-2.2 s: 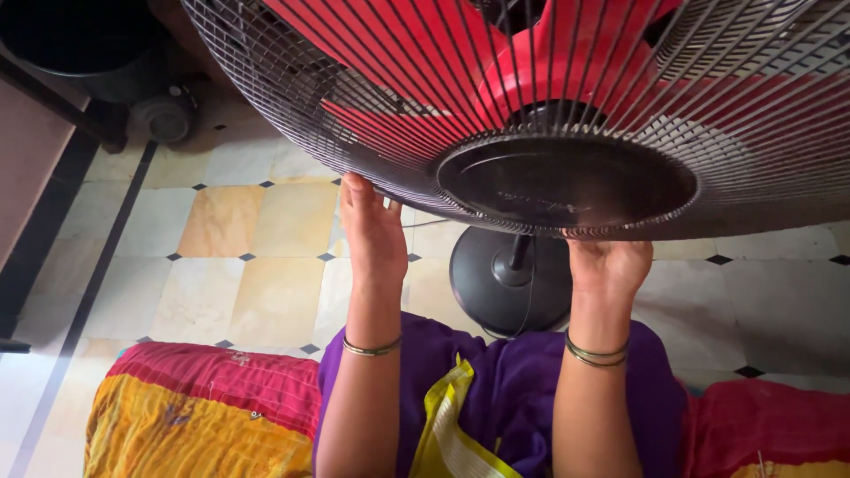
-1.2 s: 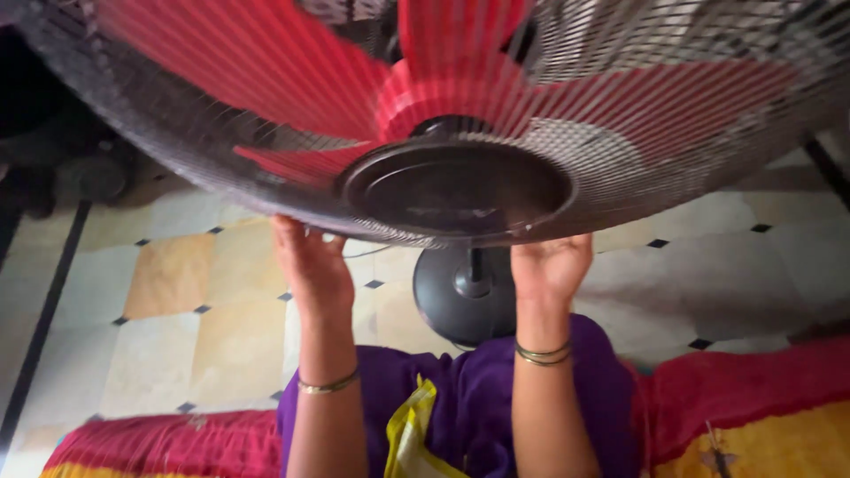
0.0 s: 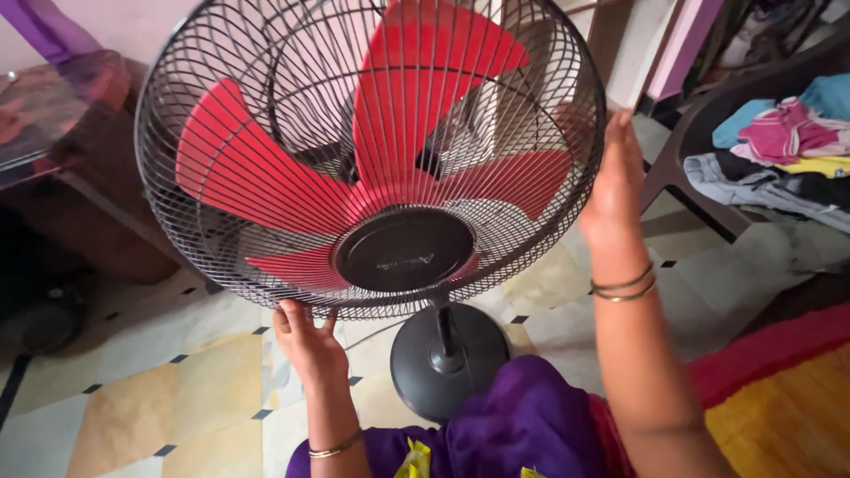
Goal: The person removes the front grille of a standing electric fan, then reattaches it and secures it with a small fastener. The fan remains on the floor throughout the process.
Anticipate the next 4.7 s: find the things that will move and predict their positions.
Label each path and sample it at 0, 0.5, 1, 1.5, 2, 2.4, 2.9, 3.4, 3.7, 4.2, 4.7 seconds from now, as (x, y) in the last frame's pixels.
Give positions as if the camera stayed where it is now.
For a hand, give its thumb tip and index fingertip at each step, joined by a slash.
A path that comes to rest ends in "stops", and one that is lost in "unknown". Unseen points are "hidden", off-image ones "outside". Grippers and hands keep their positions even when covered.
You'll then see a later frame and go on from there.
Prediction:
standing fan with red blades and black wire grille: (392, 199) (396, 194) (394, 193) (394, 193) (397, 194) (389, 198) (383, 206) (376, 217) (391, 207) (436, 202) (457, 194)
left hand: (284, 302)/(291, 290) (294, 300)/(290, 290) (299, 295)/(296, 287) (304, 293)/(297, 287) (310, 291)/(302, 281) (311, 292)/(298, 281) (316, 293)/(290, 286) (317, 296)/(292, 289) (320, 299)/(287, 284) (285, 303)/(312, 281) (306, 299)/(318, 297)
right hand: (625, 118)/(584, 106) (565, 0)/(540, 30) outside outside outside outside (131, 102)/(155, 84) (130, 202)/(169, 188) (207, 254)/(228, 237) (248, 280)/(260, 275) (252, 299)/(262, 288)

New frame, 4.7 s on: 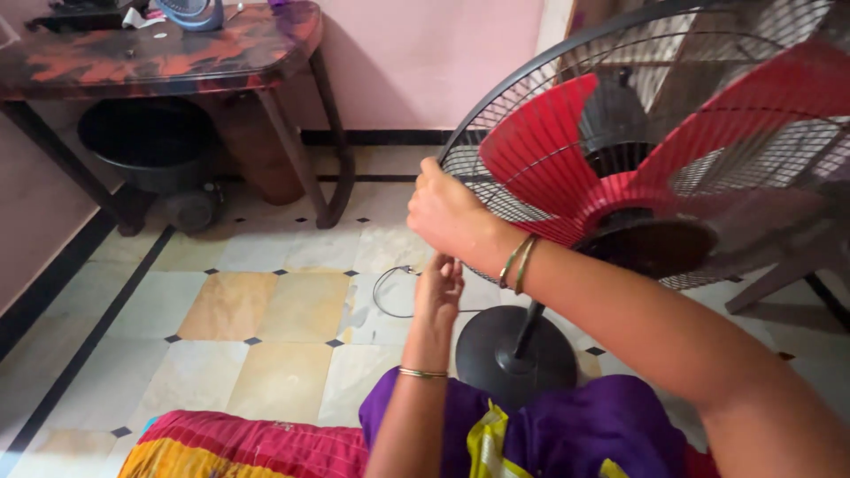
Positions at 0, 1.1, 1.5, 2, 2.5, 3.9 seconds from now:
standing fan with red blades and black wire grille: (631, 193) (644, 185) (682, 189) (697, 201) (696, 198) (560, 255)
left hand: (441, 246)/(450, 249) (457, 286)/(463, 288) (510, 321)/(516, 328) (525, 333)/(529, 336) (526, 323)/(531, 329) (568, 320)/(565, 324)
right hand: (433, 220)/(442, 215) (675, 215)/(720, 175) (828, 176)/outside outside (847, 262)/(838, 251) (293, 471)/(289, 474)

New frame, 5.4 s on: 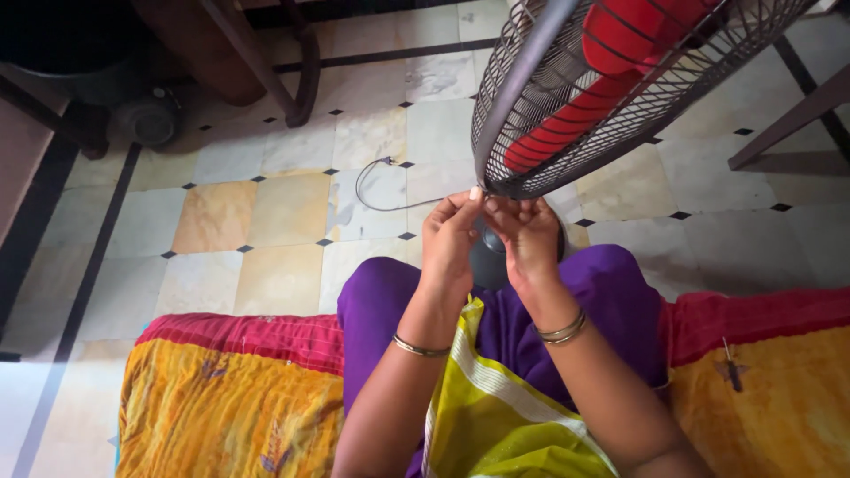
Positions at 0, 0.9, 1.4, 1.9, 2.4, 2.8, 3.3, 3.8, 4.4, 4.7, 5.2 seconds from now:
standing fan with red blades and black wire grille: (618, 60) (620, 65) (626, 59) (629, 57) (646, 49) (646, 43) (628, 70) (562, 83) (602, 119) (507, 154) (499, 160)
left hand: (476, 193)/(480, 197) (477, 191)/(482, 198) (479, 192)/(484, 199) (478, 195)/(487, 198) (483, 193)/(493, 199) (479, 196)/(489, 200) (476, 199)/(481, 199) (458, 193)/(468, 191) (511, 211)/(511, 208) (526, 200)/(532, 201) (548, 187)/(551, 188)
right hand: (493, 207)/(510, 195) (494, 204)/(517, 203) (495, 205)/(517, 201) (495, 204)/(503, 194) (501, 206)/(498, 201) (508, 220)/(501, 227) (616, 313)/(611, 304) (744, 372)/(746, 363) (632, 311)/(633, 304) (467, 397)/(462, 402) (297, 368)/(284, 367)

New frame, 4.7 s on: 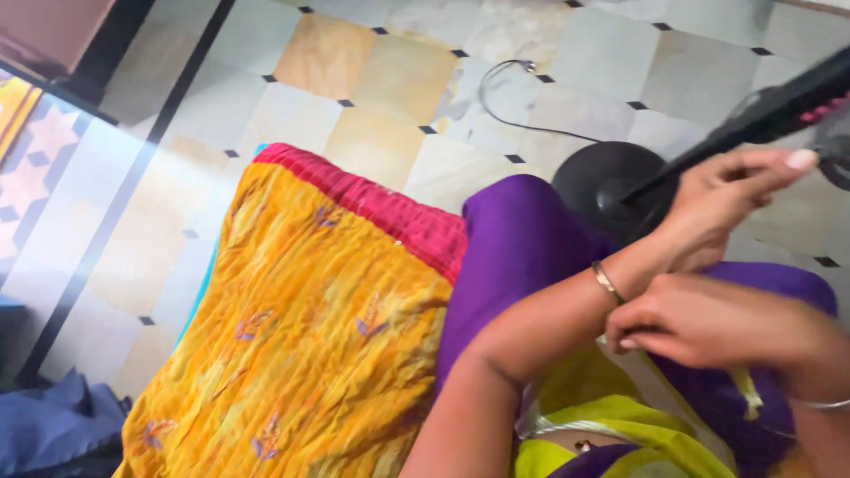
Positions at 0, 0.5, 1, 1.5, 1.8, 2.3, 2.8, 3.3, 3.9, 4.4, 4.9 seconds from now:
standing fan with red blades and black wire grille: (804, 106) (739, 109) outside outside outside outside outside outside outside outside outside
small metal nut: hidden (395, 236) hidden hidden hidden hidden hidden hidden hidden (802, 107) (802, 107)
left hand: (795, 173)/(791, 175) (789, 165)/(789, 166) (786, 153)/(782, 154) (765, 141)/(762, 143) (768, 145)/(769, 141) (760, 151)/(764, 145) (758, 150)/(761, 146) (765, 152)/(768, 148) (775, 144)/(775, 143) (767, 137)/(765, 140) (765, 141)/(765, 141)
right hand: (634, 350)/(618, 350) (421, 246)/(409, 239) (408, 237)/(406, 237) (758, 299)/(762, 283) outside (794, 124)/(805, 108) (783, 130)/(791, 100) (796, 144)/(796, 118) (810, 127)/(812, 86) (840, 138)/(830, 97) (829, 139)/(834, 94)

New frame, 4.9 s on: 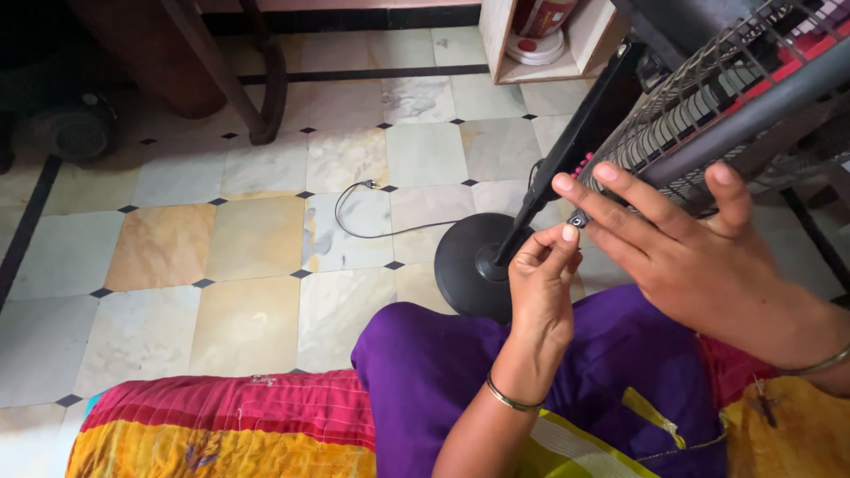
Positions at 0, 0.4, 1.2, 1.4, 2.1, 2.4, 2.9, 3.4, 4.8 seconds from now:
standing fan with red blades and black wire grille: (750, 96) (761, 92) (760, 93) (769, 98) (780, 103) (759, 116) (710, 129) (657, 127) (675, 135)
left hand: (571, 231)/(571, 229) (576, 233)/(576, 229) (565, 232)/(564, 229) (555, 225)/(565, 231) (564, 229)/(569, 235) (564, 231)/(567, 237) (547, 239)/(550, 243) (535, 229)/(538, 230) (546, 230)/(546, 239)
right hand: (611, 233)/(594, 199) (600, 239)/(587, 207) (620, 231)/(588, 195) (615, 232)/(590, 196) (633, 254)/(604, 234) (817, 274)/(794, 262) (801, 365)/(803, 360) (742, 388)/(749, 384) (769, 334)/(767, 327)

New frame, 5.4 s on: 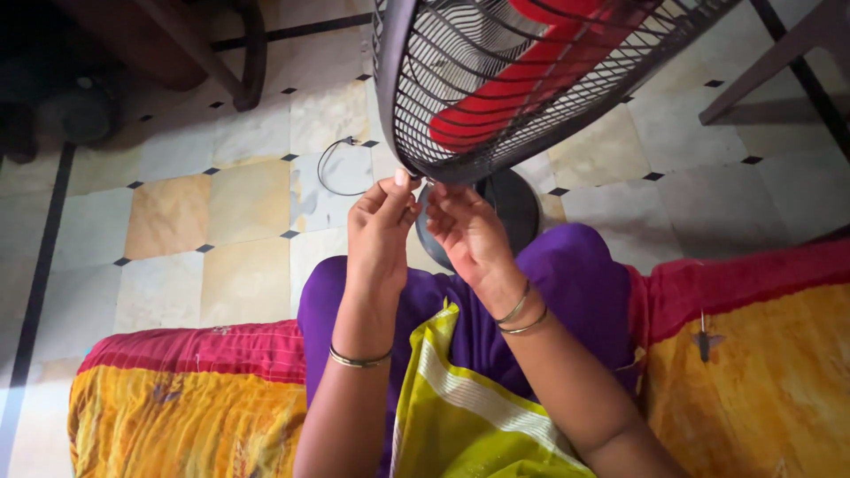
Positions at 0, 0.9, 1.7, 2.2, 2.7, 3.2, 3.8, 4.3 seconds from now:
standing fan with red blades and black wire grille: (538, 53) (551, 53) (551, 54) (550, 52) (550, 48) stops

